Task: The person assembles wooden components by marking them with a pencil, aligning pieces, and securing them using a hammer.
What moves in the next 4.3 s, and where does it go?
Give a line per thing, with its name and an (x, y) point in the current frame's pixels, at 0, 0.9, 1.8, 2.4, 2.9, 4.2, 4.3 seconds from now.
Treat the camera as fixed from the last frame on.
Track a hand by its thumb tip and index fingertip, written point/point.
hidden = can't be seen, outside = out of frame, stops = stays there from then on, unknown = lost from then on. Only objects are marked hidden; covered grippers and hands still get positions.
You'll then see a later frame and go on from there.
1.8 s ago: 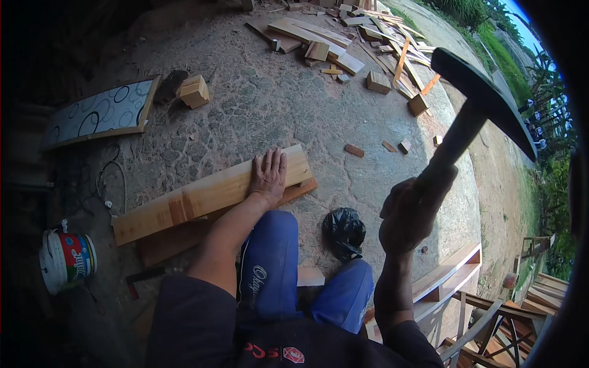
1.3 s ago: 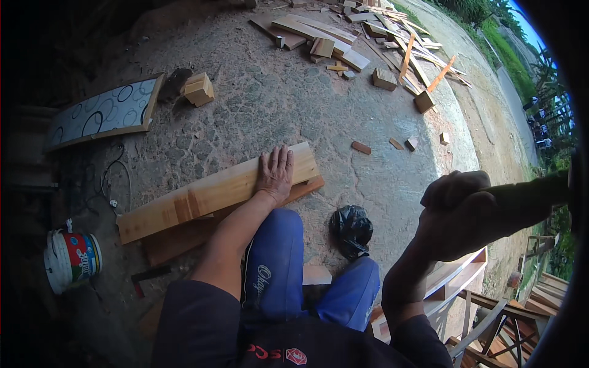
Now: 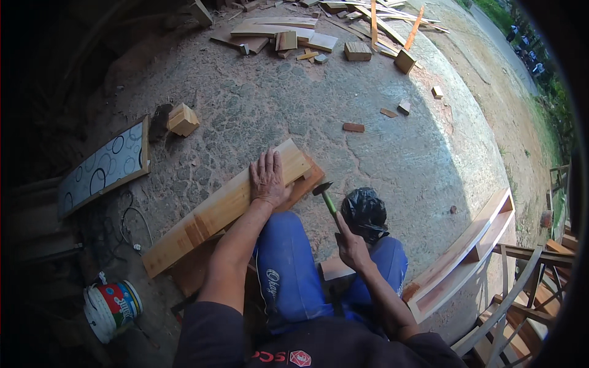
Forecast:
green-handled hammer: (330, 205) (326, 238) hidden hidden (328, 231) (313, 155) (309, 152)
small metal nail: hidden hidden (326, 169) (283, 151) (288, 151) (295, 150) (294, 152)
left hand: (288, 179)/(275, 153) (297, 149)/(285, 146) (297, 158)/(296, 154) (288, 150)/(287, 152) (287, 150)/(283, 153) (297, 152)/(295, 152) (297, 152)/(296, 152)
right hand: (339, 236)/(341, 212) (358, 222)/(357, 222) (329, 165)/(326, 163) (325, 178)/(329, 173) (325, 241)/(333, 236) (331, 190)/(324, 160) (331, 191)/(324, 159)

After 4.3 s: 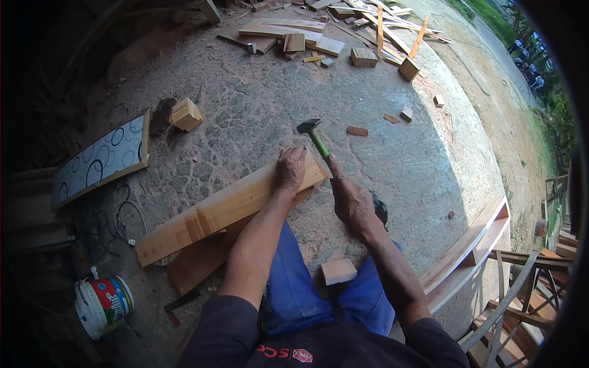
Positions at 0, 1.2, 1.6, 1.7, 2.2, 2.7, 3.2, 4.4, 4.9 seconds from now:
green-handled hammer: (321, 149) (330, 159) (328, 166) (324, 167) (320, 166) (324, 164) (327, 152) (326, 106) (422, 51)
long light wooden plank with attached blocks: (225, 208) (221, 206) (272, 194) (268, 198) (254, 204) (229, 208) (218, 225) stops
left hand: (305, 150)/(304, 149) (297, 150)/(299, 141) (291, 155)/(294, 152) (286, 156)/(288, 153) (286, 153)/(292, 153) (278, 158)/(272, 164) (276, 160)/(271, 172) stops
right hand: (340, 189)/(336, 156) (322, 179)/(324, 166) (316, 181)/(315, 176) (313, 181)/(311, 176) (306, 182)/(306, 175) (310, 181)/(311, 175) (332, 187)/(334, 160) (340, 166)/(346, 127) (369, 149)/(385, 120)

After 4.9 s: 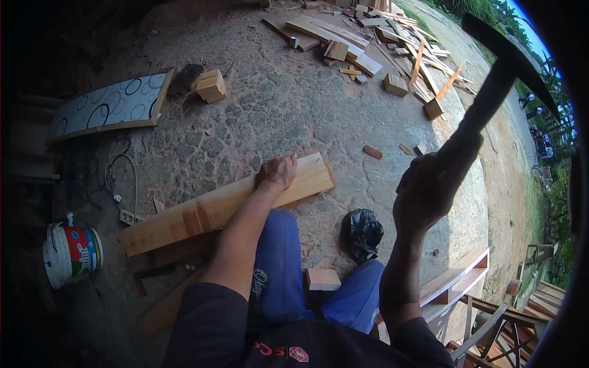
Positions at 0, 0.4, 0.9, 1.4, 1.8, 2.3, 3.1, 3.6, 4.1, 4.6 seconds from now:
green-handled hammer: (480, 112) (373, 123) (433, 126) (353, 192) (339, 239) (330, 232) (324, 229) (336, 232) (344, 240) (344, 240)
long light wooden plank with attached blocks: (219, 205) (221, 205) (222, 204) (225, 204) (237, 206) (235, 197) (126, 176) (268, 198) (257, 198) (255, 199)
left hand: (299, 158)/(292, 164) (296, 160)/(290, 168) (301, 154)/(294, 167) (302, 155)/(294, 161) (258, 178)/(254, 165) (189, 207)/(194, 207) (79, 143)/(94, 130) (236, 155)/(223, 161) (233, 169)/(228, 173) (223, 173)/(218, 167)
right hand: (411, 176)/(432, 156) (359, 188)/(371, 157) (378, 186)/(389, 163) (345, 224)/(356, 202) (330, 251)/(340, 238) (314, 244)/(331, 232) (309, 245)/(327, 231) (329, 245)/(337, 233) (333, 261)/(337, 256) (311, 271)/(329, 257)

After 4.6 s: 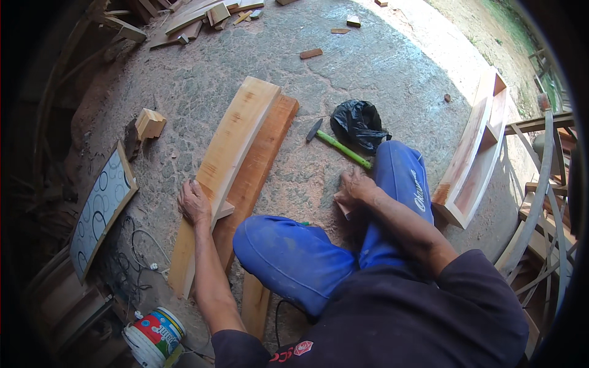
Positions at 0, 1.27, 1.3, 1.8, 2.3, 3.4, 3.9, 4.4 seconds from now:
long light wooden plank with attached blocks: (217, 175) (202, 188) stops
square pinkish wooden block: (347, 206) (289, 190) (285, 190) (260, 174) (257, 164) (250, 166) (255, 170) (256, 175)
left hand: (194, 182)/(190, 181) (282, 201)/(273, 186) (278, 199)/(267, 182) (243, 178)/(240, 161) (247, 170)/(255, 156) (214, 174)/(230, 147) (222, 166)/(239, 151) (234, 169)/(234, 154)
right hand: (338, 200)/(345, 175) (308, 200)/(309, 183) (306, 199)/(307, 181) (290, 190)/(285, 159) (275, 199)/(271, 155) (284, 178)/(276, 146) (281, 197)/(277, 172) (281, 187)/(278, 159)

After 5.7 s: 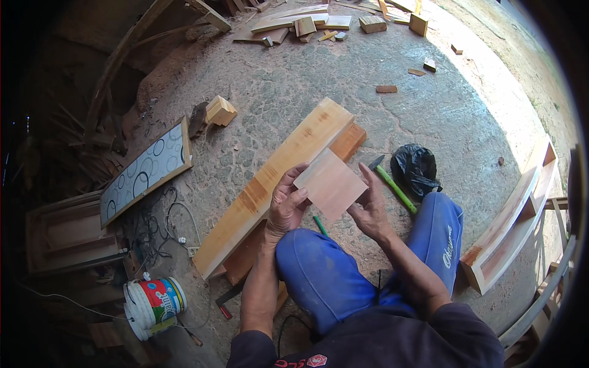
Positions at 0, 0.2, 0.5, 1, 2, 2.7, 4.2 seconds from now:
square pinkish wooden block: (330, 184) (323, 182) (327, 179) (327, 179) (332, 179) (342, 194) (347, 137)
left hand: (305, 191)/(305, 164) (303, 187)/(299, 161) (314, 186)/(309, 163) (315, 185)/(312, 165) (316, 183)/(304, 164) (334, 183)/(332, 153) (308, 182)/(296, 141)
right hand: (342, 204)/(356, 166) (347, 202)/(348, 170) (346, 196)/(350, 169) (336, 205)/(344, 180) (346, 197)/(352, 181) (350, 198)/(352, 187) (337, 138)/(341, 126)

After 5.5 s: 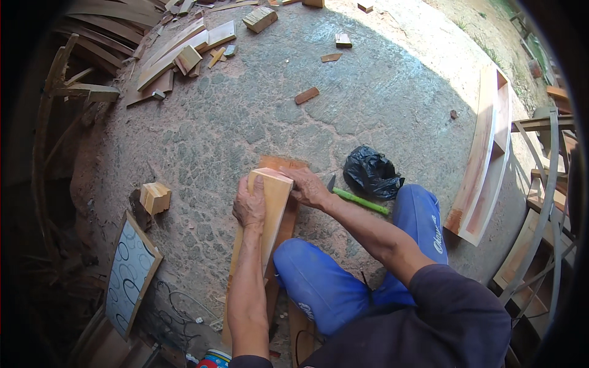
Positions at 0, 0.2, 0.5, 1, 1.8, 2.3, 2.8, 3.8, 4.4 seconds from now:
green-handled hammer: (355, 199) (355, 199) (355, 199) (355, 199) (355, 199) hidden hidden (344, 192) (262, 179)
long light wooden plank with attached blocks: (258, 247) (257, 250) (256, 251) (240, 259) (242, 267) (239, 271) (239, 277) (239, 290) (240, 285)
small metal nail: hidden hidden hidden hidden (376, 168) (252, 162) (239, 184) (248, 167) (252, 166)
left hand: (262, 176)/(253, 178) (257, 175)/(250, 178) (256, 176)/(249, 179) (255, 173)/(250, 174) (252, 175)/(244, 170) (247, 179)/(250, 174) (248, 178)/(248, 179) (251, 170)/(247, 169) (255, 169)/(249, 166)
right hand: (292, 189)/(284, 173) (339, 189)/(338, 179) (377, 178)/(376, 174) (367, 172)/(368, 171) (374, 175)/(372, 172) (257, 171)/(257, 167) (296, 178)/(290, 164) (352, 204)/(354, 196) (305, 197)/(282, 176)

